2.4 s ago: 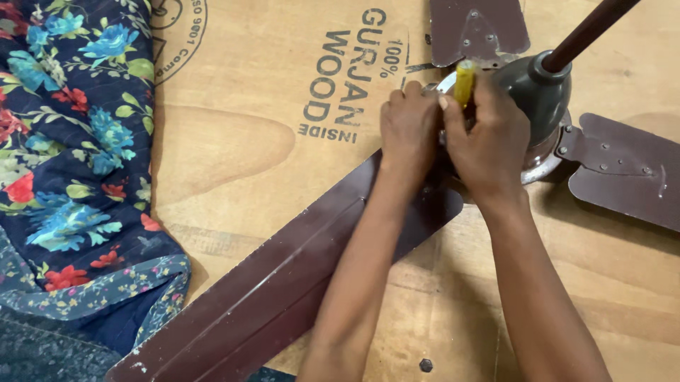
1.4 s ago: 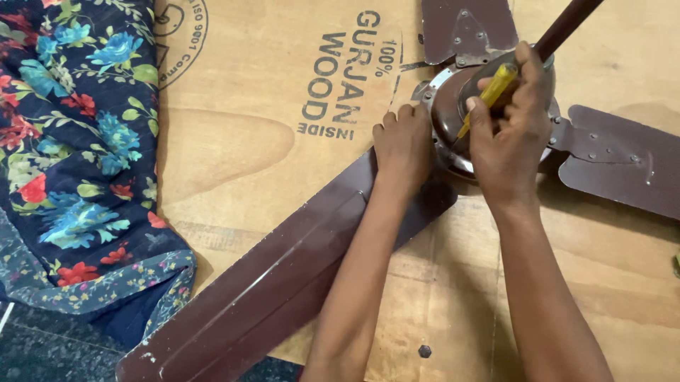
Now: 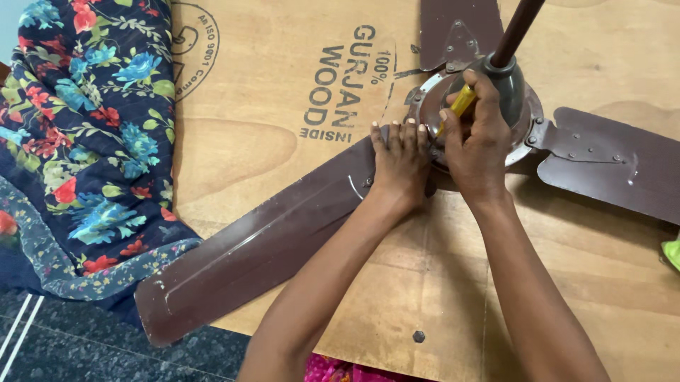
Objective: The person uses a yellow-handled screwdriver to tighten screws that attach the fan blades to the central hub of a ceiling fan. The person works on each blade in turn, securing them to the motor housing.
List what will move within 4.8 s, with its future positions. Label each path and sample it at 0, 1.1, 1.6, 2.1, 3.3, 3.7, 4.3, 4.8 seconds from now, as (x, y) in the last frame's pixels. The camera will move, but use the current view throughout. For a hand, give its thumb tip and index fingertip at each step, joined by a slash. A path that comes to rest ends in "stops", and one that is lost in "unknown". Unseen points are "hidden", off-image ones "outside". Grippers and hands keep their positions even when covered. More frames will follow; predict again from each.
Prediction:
yellow-handled screwdriver: (458, 106) (459, 226) (437, 210) (422, 178) (444, 191) hidden hidden hidden
brown three-blade ceiling fan: (478, 115) (492, 111) (482, 112) (493, 104) (498, 91) (481, 74) (370, 99) (335, 98)
navy floral cloth: (93, 164) (93, 164) (93, 164) (93, 164) (93, 164) (93, 164) (127, 170) (73, 175)
left hand: (421, 171)/(419, 126) (438, 157)/(432, 117) (448, 151)/(436, 114) (439, 112)/(433, 79) (437, 105)/(432, 68) (424, 82)/(418, 57) (367, 93)/(367, 65) (357, 95)/(359, 65)
right hand: (447, 111)/(468, 73) (437, 177)/(436, 178) (423, 148)/(421, 147) (418, 129)/(417, 129) (427, 137)/(418, 135) (347, 66)/(342, 58) (201, 99)/(171, 81) (65, 247)/(26, 258)

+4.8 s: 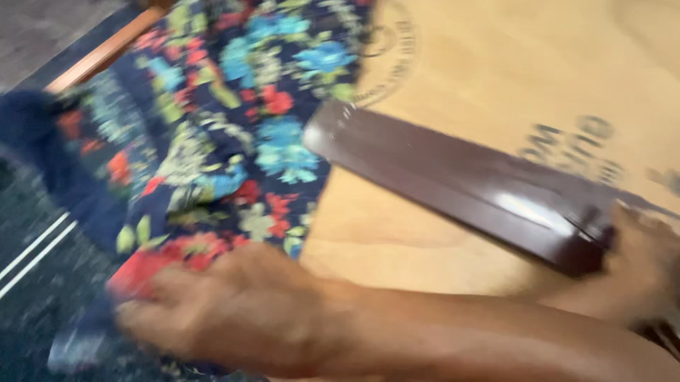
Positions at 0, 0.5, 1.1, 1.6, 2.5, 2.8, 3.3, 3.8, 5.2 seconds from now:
yellow-handled screwdriver: hidden (654, 378) outside outside outside outside outside outside outside
brown three-blade ceiling fan: (510, 202) outside outside outside outside outside outside outside outside
navy floral cloth: (202, 159) (250, 152) stops
left hand: (547, 220)/(565, 185) (592, 248)/(623, 214) (619, 250)/(673, 225) (624, 266)/outside outside/(659, 217) (659, 227)/(651, 224) (662, 237)/outside (627, 245)/(670, 224) (614, 284)/(637, 273)
right hand: (196, 317)/(146, 312) (662, 246)/(656, 226) outside outside outside outside outside outside outside

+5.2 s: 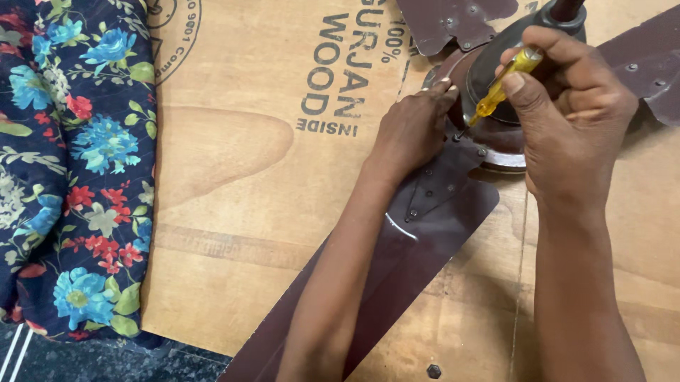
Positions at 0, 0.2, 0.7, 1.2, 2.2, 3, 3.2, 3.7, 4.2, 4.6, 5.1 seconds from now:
yellow-handled screwdriver: (495, 95) (493, 96) (490, 96) (495, 97) (497, 91) (488, 97) (491, 95) (497, 96) (488, 93) (486, 90) (480, 91)
left hand: (437, 113)/(454, 93) (439, 119)/(456, 92) (439, 123)/(455, 88) (439, 123)/(454, 89) (493, 101)/(497, 63) (496, 105)/(495, 85) (492, 105)/(502, 58) (488, 105)/(505, 74) (484, 102)/(497, 53) (490, 94)/(491, 66) (491, 94)/(485, 67)
right hand: (504, 76)/(529, 38) (502, 77)/(527, 38) (501, 76)/(523, 37) (506, 72)/(529, 39) (501, 75)/(523, 46) (495, 86)/(515, 72) (499, 87)/(512, 70) (499, 78)/(514, 66) (506, 77)/(502, 62) stops

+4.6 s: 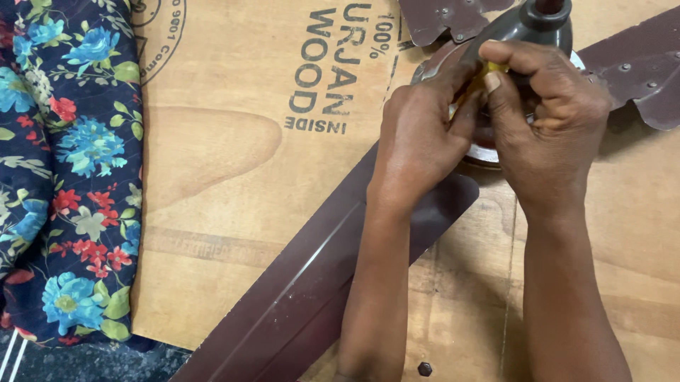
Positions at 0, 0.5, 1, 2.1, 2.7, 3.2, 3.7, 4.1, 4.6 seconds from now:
left hand: (477, 93)/(478, 64) (478, 92)/(472, 65) (472, 97)/(473, 51) (478, 95)/(471, 40) (478, 90)/(477, 56) (483, 94)/(478, 43) (479, 92)/(477, 58) (475, 95)/(477, 47) (476, 90)/(470, 57)
right hand: (491, 75)/(491, 58) (479, 75)/(488, 56) (472, 71)/(483, 65) (482, 67)/(506, 50) (484, 75)/(495, 64) (496, 74)/(488, 65) (482, 77)/(493, 68) (495, 70)/(493, 69) (488, 80)/(504, 71)

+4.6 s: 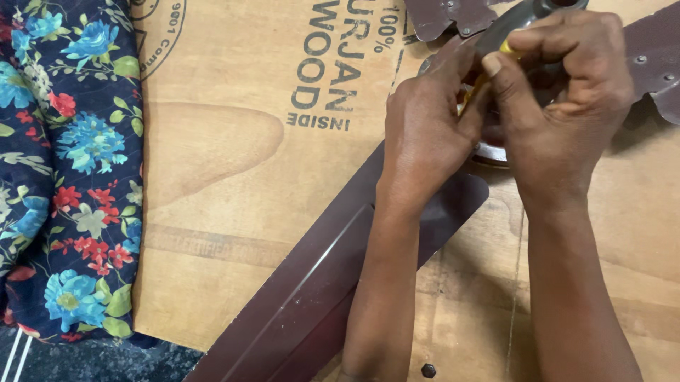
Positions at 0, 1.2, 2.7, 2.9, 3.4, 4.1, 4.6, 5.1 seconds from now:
left hand: (488, 86)/(483, 50) (486, 85)/(492, 33) (486, 84)/(490, 35) (485, 85)/(489, 39) (492, 85)/(481, 47) (490, 85)/(491, 38) (493, 83)/(493, 43) (494, 87)/(492, 27)
right hand: (502, 75)/(519, 64) (514, 67)/(519, 59) (517, 61)/(515, 53) (501, 67)/(516, 54) (515, 66)/(515, 57) (509, 74)/(524, 66) (507, 70)/(525, 57) (501, 71)/(517, 59)

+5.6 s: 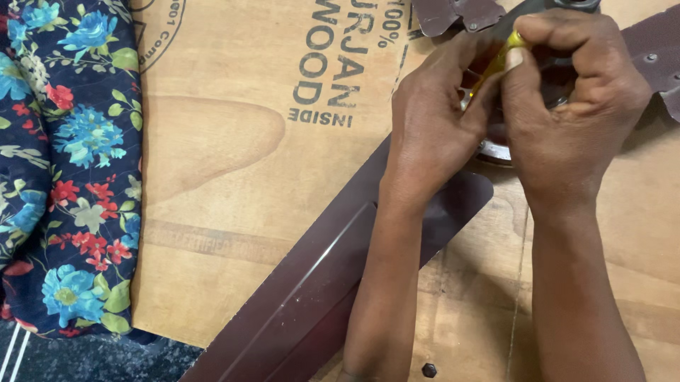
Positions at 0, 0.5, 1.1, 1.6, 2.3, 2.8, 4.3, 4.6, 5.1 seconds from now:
right hand: (526, 61)/(524, 54) (505, 72)/(528, 62) (514, 60)/(528, 55) (510, 76)/(536, 66) (511, 76)/(534, 62) (524, 64)/(538, 52) (519, 70)/(527, 56) (526, 70)/(534, 57) (515, 74)/(535, 64)

